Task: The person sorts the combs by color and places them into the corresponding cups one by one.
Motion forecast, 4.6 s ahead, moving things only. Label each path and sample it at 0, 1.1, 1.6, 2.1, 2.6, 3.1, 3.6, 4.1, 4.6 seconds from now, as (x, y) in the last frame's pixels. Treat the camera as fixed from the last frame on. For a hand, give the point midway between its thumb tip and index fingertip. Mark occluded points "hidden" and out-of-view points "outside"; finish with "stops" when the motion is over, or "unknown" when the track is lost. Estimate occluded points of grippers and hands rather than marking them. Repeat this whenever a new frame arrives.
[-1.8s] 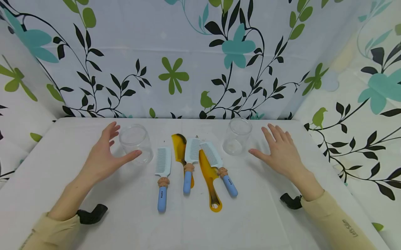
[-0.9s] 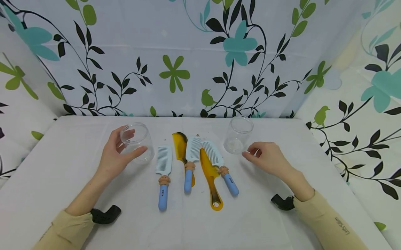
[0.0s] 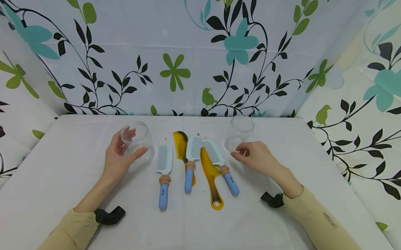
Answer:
right hand: (230, 154) (217, 156) (214, 155) stops

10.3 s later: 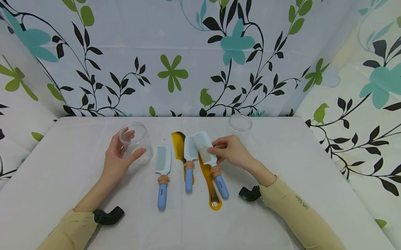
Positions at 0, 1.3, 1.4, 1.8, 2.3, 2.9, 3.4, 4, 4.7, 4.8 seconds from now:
light blue comb with bear handle: (214, 165) (212, 162) (212, 162) (208, 159) (201, 154) (194, 149) (191, 147) (185, 143) (180, 141) (179, 140)
right hand: (206, 150) (206, 146) (205, 146) (202, 142) (196, 137) (189, 132) (186, 130) (182, 126) (177, 123) (177, 123)

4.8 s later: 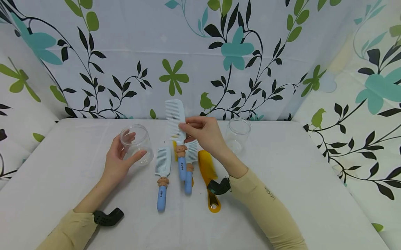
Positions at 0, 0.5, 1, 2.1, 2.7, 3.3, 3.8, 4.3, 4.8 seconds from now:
light blue comb with bear handle: (180, 142) (175, 137) (170, 132) (166, 120) (163, 116) (163, 115) (162, 116) (161, 116) (156, 118)
right hand: (178, 125) (176, 121) (171, 117) (171, 110) (172, 109) (171, 110) (171, 110) (171, 112) (164, 117)

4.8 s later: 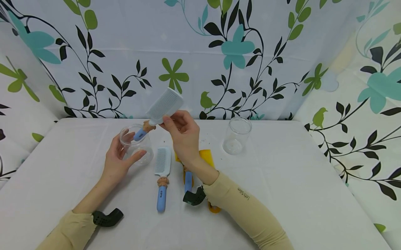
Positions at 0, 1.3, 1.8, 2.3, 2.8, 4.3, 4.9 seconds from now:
light blue comb with bear handle: (156, 118) (147, 125) (144, 125) (128, 140) stops
right hand: (163, 117) (153, 125) (151, 127) (149, 129) (151, 129) (165, 135) (172, 135)

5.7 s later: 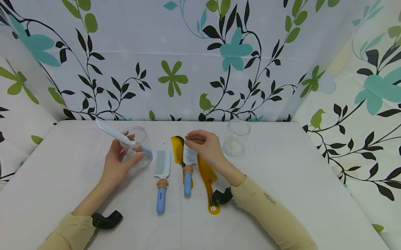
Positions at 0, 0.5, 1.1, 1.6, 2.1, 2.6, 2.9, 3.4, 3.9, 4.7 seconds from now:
right hand: (183, 139) (187, 143) (187, 148) (186, 149) (185, 150) (185, 150) (184, 150) (184, 150) (184, 150) (186, 145)

